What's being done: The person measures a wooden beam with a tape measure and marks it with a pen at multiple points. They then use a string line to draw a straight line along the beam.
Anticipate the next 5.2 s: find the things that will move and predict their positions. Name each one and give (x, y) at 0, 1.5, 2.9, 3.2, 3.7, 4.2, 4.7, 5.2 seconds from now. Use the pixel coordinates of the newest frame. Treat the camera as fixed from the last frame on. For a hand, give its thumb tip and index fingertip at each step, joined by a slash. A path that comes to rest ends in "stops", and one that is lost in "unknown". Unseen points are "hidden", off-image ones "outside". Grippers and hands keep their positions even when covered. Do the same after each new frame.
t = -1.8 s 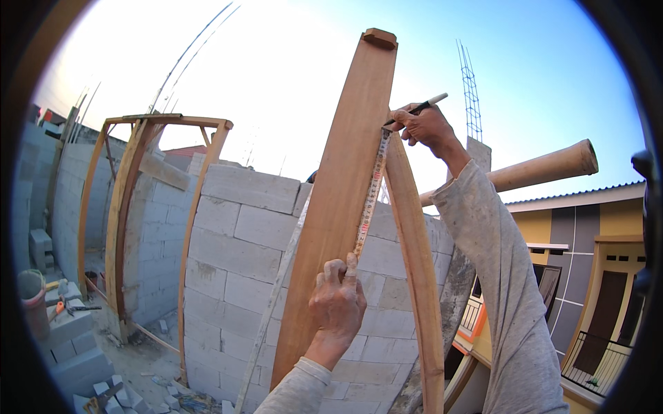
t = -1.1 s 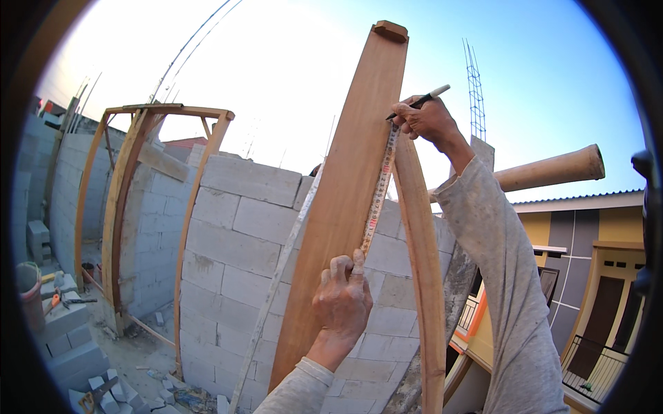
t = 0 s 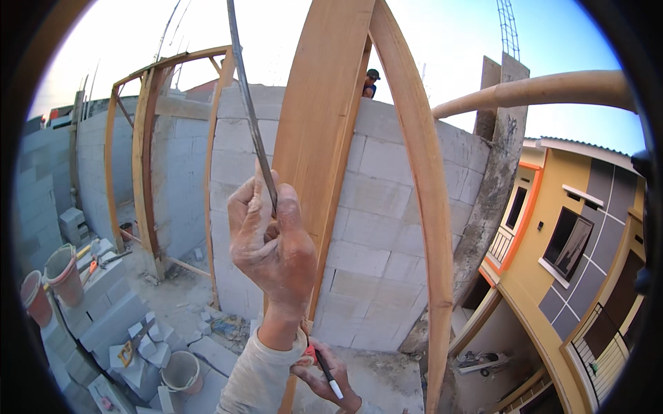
red tape measure: (308, 355) outside outside outside outside outside outside outside
black marker pen with white cap: (325, 369) outside outside outside (338, 411) outside outside (306, 409)
left hand: (284, 198)/(273, 175) outside outside outside outside outside outside outside
right hand: (293, 369)/(306, 339) outside outside outside outside/(337, 413) outside (316, 413)/(314, 410) (296, 410)/(295, 407)

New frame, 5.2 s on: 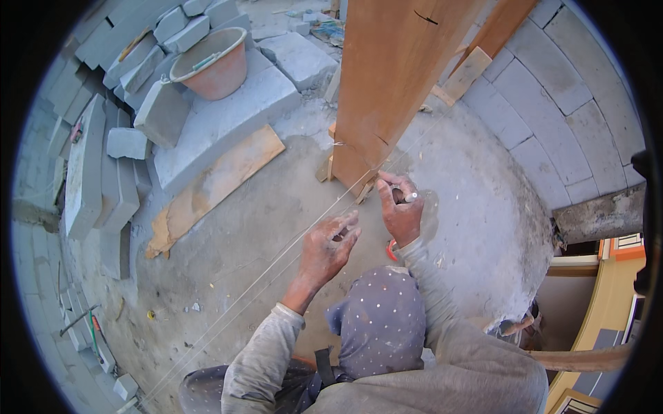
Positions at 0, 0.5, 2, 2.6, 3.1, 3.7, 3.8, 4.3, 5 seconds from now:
black marker pen with white cap: (405, 198) hidden (404, 195) (401, 193) (408, 192) (407, 198) (405, 198) (393, 198) (391, 196)
thin white string line: (280, 257) (208, 335) (270, 268) (270, 266) (271, 269) (271, 270) (270, 270) (258, 287) (255, 289)
left hand: (356, 231)/(354, 212) (375, 170)/(370, 163) (366, 194)/(364, 178) (360, 179)/(360, 171) (362, 179)/(361, 172) (368, 189)/(366, 174) (368, 188)/(367, 175) (351, 174)/(340, 171) (357, 178)/(358, 173)
right hand: (380, 184)/(383, 176) (393, 169)/(395, 159) (381, 184)/(374, 181) (374, 183)/(373, 181) (383, 182)/(376, 179) (382, 187)/(374, 182) (380, 189)/(373, 185) (371, 185)/(368, 178) (370, 179)/(365, 177)

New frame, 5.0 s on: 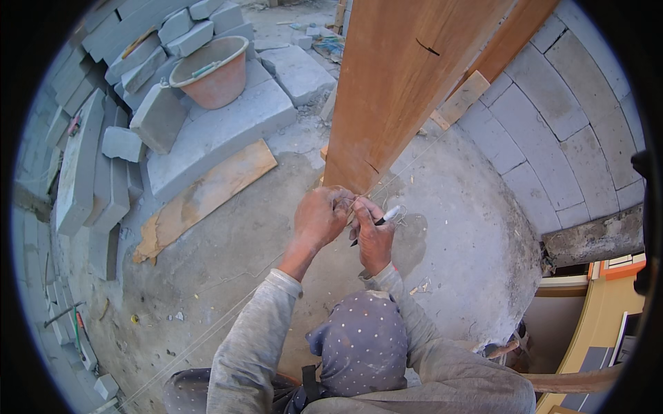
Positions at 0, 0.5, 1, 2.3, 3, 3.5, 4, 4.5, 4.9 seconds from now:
black marker pen with white cap: (379, 221) (386, 220) (382, 219) (385, 224) (397, 228) (388, 212) (387, 217) (381, 212) (388, 209)
thin white string line: (238, 305) (240, 303) (246, 302) (248, 296) stops
left hand: (346, 202)/(347, 196) (348, 206)/(352, 200) (351, 208)/(354, 201) (349, 209)/(350, 197) (348, 209)/(349, 200) (353, 208)/(357, 201) (343, 202)/(346, 200) (349, 209)/(351, 206) (353, 213)/(354, 209)
right hand: (358, 204)/(354, 201) (361, 204)/(360, 203) (359, 208)/(356, 208) (365, 215)/(365, 218) (374, 225)/(377, 223) (361, 205)/(365, 202) (362, 210)/(362, 208) (357, 204)/(360, 202) (357, 202)/(372, 201)

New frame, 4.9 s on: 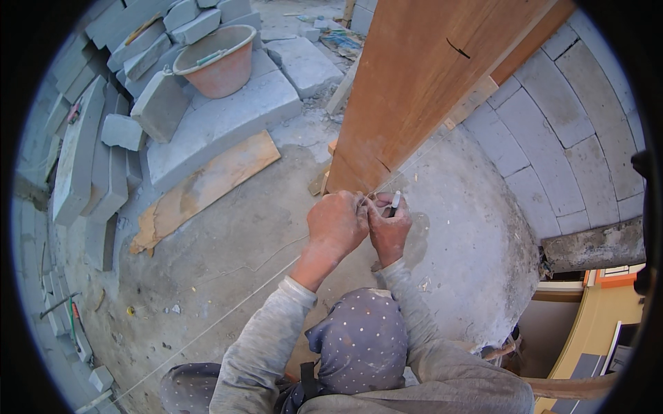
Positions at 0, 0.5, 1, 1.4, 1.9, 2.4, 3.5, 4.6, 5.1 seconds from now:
black marker pen with white cap: (394, 207) (393, 204) (398, 212) (392, 214) (407, 214) (393, 201) (417, 196) (391, 195) (382, 170)
thin white string line: (254, 292) (249, 292) (236, 306) (249, 298) (249, 297) (231, 305) (320, 232) (349, 224) (313, 247)
left hand: (359, 210)/(360, 206) (358, 207)/(355, 197) (336, 213)/(336, 204) (362, 215)/(364, 208) (362, 204)/(364, 191) (353, 170)/(344, 159) (361, 104)/(355, 105) (347, 224)/(346, 218) (317, 156)/(318, 157)
right hand: (363, 199)/(378, 199) (364, 196)/(380, 196) (380, 200)/(378, 197) (370, 200)/(372, 199) (387, 204)/(384, 204) (366, 193)/(360, 194) (412, 164)/(407, 164) (379, 182)/(375, 183) (366, 175)/(363, 175)

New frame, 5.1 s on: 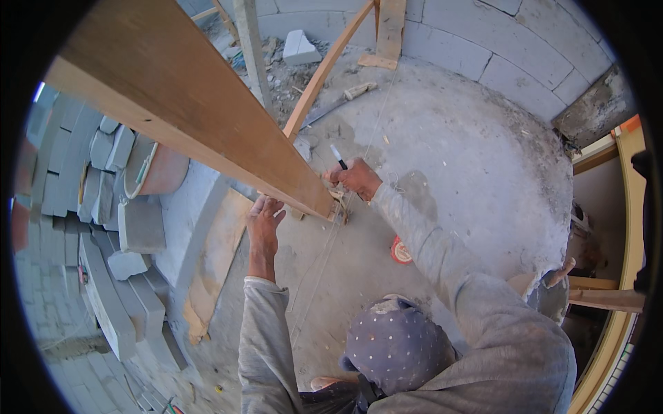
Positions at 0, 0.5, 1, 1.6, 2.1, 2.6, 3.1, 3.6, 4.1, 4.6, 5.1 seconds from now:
black marker pen with white cap: (341, 162) (336, 165) (346, 168) (358, 172) (343, 237) (358, 230) (376, 217) (385, 215) (390, 217) stops
thin white string line: (319, 271) (320, 272) (319, 275) (323, 265) (316, 265) (317, 266) (329, 267) (320, 335) (346, 328) (352, 323) (352, 321)
left hand: (271, 193)/(277, 190) (282, 187)/(283, 181) (286, 174)/(292, 166) (281, 194)/(288, 192) (286, 218)/(288, 214) (310, 227)/(310, 218) (308, 230)/(314, 226) (308, 214)/(317, 210) (337, 198)/(344, 193) (351, 203)/(356, 198) (334, 200)/(332, 188)
right hand: (328, 177)/(327, 178) (322, 179)/(322, 182) (316, 184)/(324, 177) (344, 176)/(347, 177) (324, 240)/(327, 235) (332, 234)/(334, 235) (351, 220)/(352, 213) (359, 210)/(359, 202) (365, 211)/(367, 203) stops

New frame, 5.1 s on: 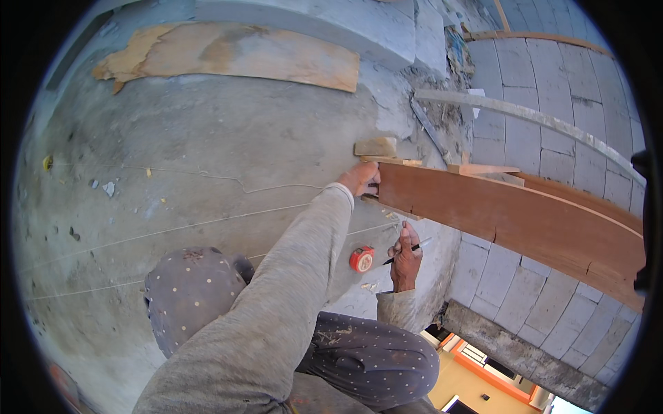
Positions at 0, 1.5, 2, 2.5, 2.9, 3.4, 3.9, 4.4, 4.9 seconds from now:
black marker pen with white cap: (409, 249) (403, 250) (408, 239) (401, 229) (381, 226) (357, 212) (358, 210) (366, 221) (393, 221)
thin white string line: (259, 256) (350, 227) (349, 216) (391, 206) (380, 207) (357, 209) (358, 208) (364, 220) (291, 199)
left hand: (377, 179)/(384, 171) (376, 190)/(373, 195) (395, 211)/(393, 212) (391, 205)/(387, 209) (386, 199)/(381, 201) (382, 197)/(382, 200) (384, 199)/(386, 202) (385, 206)/(383, 202) (390, 204)/(388, 200)
right hand: (405, 230)/(401, 223) (402, 229)/(397, 223) (402, 225)/(395, 219) (395, 219)/(391, 212) (383, 209)/(375, 205) (371, 191)/(364, 193) (372, 191)/(367, 194) (373, 202)/(371, 199) (387, 214)/(383, 207)

